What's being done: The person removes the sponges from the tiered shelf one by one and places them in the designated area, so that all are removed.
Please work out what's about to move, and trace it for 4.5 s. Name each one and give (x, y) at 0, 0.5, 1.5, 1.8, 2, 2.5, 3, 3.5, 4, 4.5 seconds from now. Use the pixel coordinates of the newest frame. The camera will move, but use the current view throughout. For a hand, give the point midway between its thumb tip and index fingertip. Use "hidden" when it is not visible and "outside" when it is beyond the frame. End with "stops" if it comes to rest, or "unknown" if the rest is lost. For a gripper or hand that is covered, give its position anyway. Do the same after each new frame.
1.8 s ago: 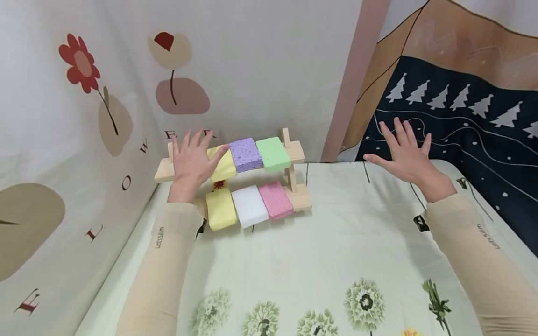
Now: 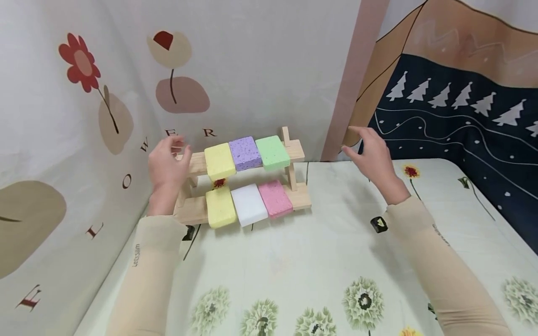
green sponge: (272, 152) (272, 152) (272, 152) (270, 151) (271, 151) (279, 149) (294, 145) (316, 145) (328, 149) (330, 156)
left hand: (176, 142) (156, 167) (167, 195) stops
right hand: (340, 138) (307, 145) (279, 152) (275, 153) (277, 154) (286, 151) (303, 152) (325, 154) (335, 159) (336, 166)

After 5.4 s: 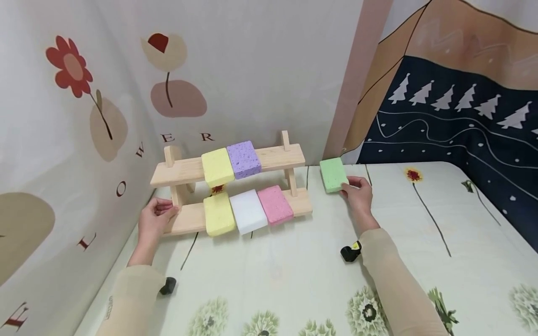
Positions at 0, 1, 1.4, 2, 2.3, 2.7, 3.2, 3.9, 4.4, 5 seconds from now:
right hand: (338, 182) (339, 189) (339, 188) (340, 187) (342, 184) (338, 172) (315, 161) (264, 161) (255, 162) (251, 162)

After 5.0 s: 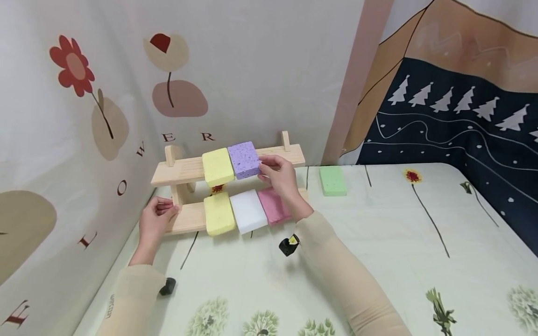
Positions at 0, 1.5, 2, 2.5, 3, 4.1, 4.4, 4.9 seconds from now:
purple sponge: (245, 160) (268, 151) (282, 147) (302, 145) (323, 144) (357, 155) (361, 158) (368, 165)
right hand: (251, 162) (277, 156) (293, 153) (313, 152) (334, 154) (368, 164) (371, 169) (376, 174)

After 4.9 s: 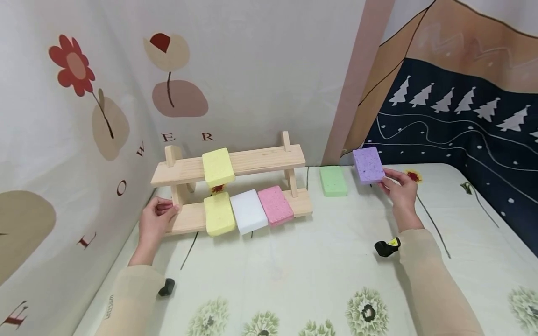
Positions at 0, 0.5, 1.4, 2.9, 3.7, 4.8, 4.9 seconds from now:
purple sponge: (368, 165) (367, 176) (367, 179) stops
right hand: (377, 174) (374, 184) (376, 187) (371, 171) (290, 161) (225, 171) (226, 172)

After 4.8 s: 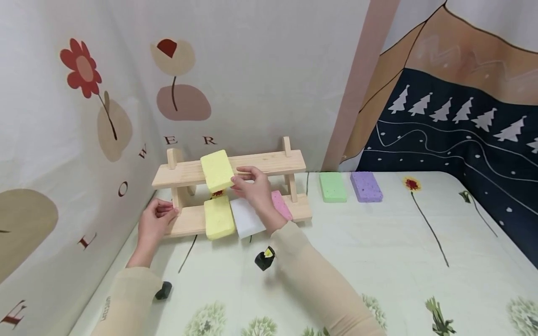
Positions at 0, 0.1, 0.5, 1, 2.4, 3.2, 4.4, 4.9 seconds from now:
yellow sponge: (217, 171) (218, 172) (220, 171) (244, 169) (330, 155) (378, 157) (400, 170) (397, 181)
right hand: (227, 174) (227, 175) (232, 177) (259, 176) (346, 164) (394, 166) (410, 178) (408, 188)

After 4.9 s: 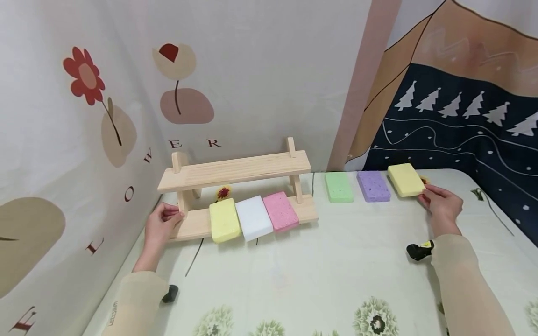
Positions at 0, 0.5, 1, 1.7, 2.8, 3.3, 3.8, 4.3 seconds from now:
right hand: (416, 187) (416, 193) (416, 196) (417, 195) (367, 179) (317, 190) (293, 209) (285, 213)

